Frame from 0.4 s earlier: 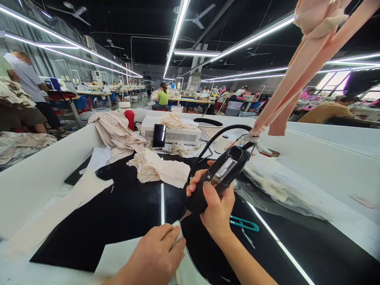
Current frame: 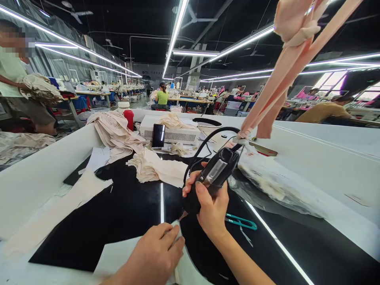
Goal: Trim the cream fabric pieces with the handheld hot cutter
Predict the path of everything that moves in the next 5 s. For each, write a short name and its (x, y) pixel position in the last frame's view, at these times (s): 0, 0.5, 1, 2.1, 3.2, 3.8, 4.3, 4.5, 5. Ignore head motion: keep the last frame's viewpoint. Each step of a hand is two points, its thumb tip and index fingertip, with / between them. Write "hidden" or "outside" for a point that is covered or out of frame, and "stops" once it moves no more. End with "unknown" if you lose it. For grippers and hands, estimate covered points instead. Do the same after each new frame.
black handheld hot cutter: (212, 179) (208, 180) (206, 180) (252, 206) (251, 206) (253, 208) (254, 208) (253, 205) (228, 195)
cream fabric piece: (140, 260) (140, 260) (140, 260) (135, 243) (133, 242) (134, 240) (136, 238) stops
left hand: (181, 242)/(182, 239) (182, 241)/(182, 238) (182, 242)/(181, 239) (203, 281)/(200, 256) (194, 273)/(195, 250) (185, 262)/(190, 253) (182, 258)/(183, 252) stops
right hand: (194, 178)/(202, 169) (191, 179)/(200, 170) (188, 180)/(197, 172) (228, 203)/(236, 188) (226, 202)/(236, 187) (226, 205)/(237, 190) (227, 204)/(237, 190) (228, 201)/(237, 186) (205, 194)/(217, 181)

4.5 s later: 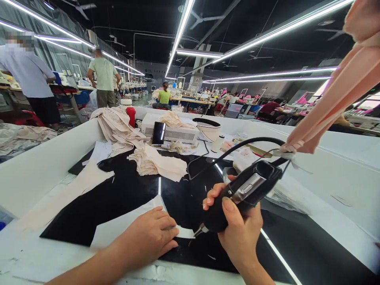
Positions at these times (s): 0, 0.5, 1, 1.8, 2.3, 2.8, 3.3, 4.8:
black handheld hot cutter: (240, 194) (220, 186) (232, 189) (230, 193) (236, 195) (233, 194) (229, 184) (211, 181)
cream fabric piece: (135, 224) (135, 224) (135, 225) (135, 224) (135, 225) (135, 224) (154, 228) (141, 234)
left hand: (177, 243)/(177, 237) (178, 244)/(179, 236) (177, 243)/(177, 237) (176, 243)/(178, 236) (176, 244)/(177, 239) (173, 232)/(179, 226) (151, 229)/(157, 235) (165, 237)/(181, 223)
right hand: (219, 190)/(228, 178) (200, 184)/(211, 173) (212, 186)/(221, 175) (210, 190)/(220, 178) (213, 191)/(223, 180) (212, 191)/(223, 180) (211, 179)/(217, 180) (196, 180)/(202, 178)

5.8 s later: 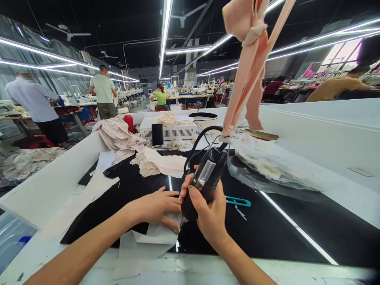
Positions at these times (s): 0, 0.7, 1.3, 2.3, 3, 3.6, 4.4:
black handheld hot cutter: (205, 180) (215, 178) (221, 193) (193, 162) (197, 165) (203, 168) (196, 169)
cream fabric piece: (153, 236) (168, 230) (164, 236) (166, 236) stops
left hand: (177, 235)/(188, 221) (160, 227)/(170, 230) (166, 210)/(174, 212) (165, 216)/(173, 216) (165, 216)/(173, 217) (165, 219)/(172, 218) (168, 224)/(174, 225)
right hand: (186, 184)/(193, 174) (196, 180)/(202, 169) (202, 194)/(207, 178) (177, 165)/(185, 163) (179, 168)/(188, 165) (185, 170)/(192, 165) (180, 171)/(187, 170)

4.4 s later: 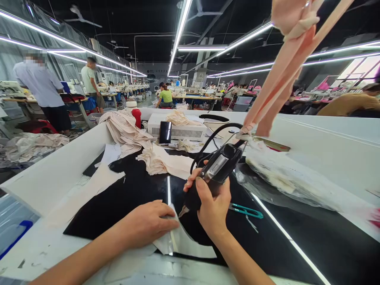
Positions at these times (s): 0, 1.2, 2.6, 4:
black handheld hot cutter: (214, 174) (260, 211) (220, 186) (245, 198)
cream fabric piece: (171, 240) (170, 235) (167, 234) (153, 233)
left hand: (173, 225)/(179, 228) (179, 238)/(182, 240) (178, 241)/(182, 242) (183, 249)/(189, 250)
right hand: (195, 174)/(202, 174) (234, 210)/(241, 193) (198, 186)/(209, 179) (219, 196)/(230, 183)

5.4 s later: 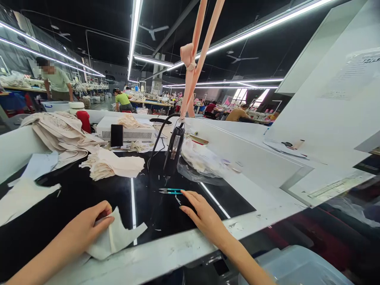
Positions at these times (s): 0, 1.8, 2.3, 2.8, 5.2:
cream fabric piece: (113, 237) (134, 268) (126, 279) (124, 283) (114, 248)
teal thread snips: (173, 192) hidden hidden (157, 258) (171, 201)
left hand: (114, 215)/(105, 223) (156, 240)/(152, 250) (146, 250)/(149, 261) (145, 255)/(145, 267) (112, 227)/(120, 233)

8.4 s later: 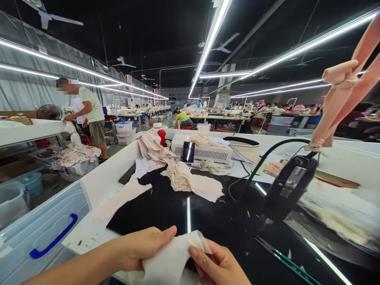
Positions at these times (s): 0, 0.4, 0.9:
cream fabric piece: (172, 260) (171, 260) (184, 273)
left hand: (179, 225)/(173, 259) (185, 224)/(178, 236) (199, 249)/(181, 264)
right hand: (188, 246)/(195, 267) (188, 255)/(188, 266) outside/(186, 278)

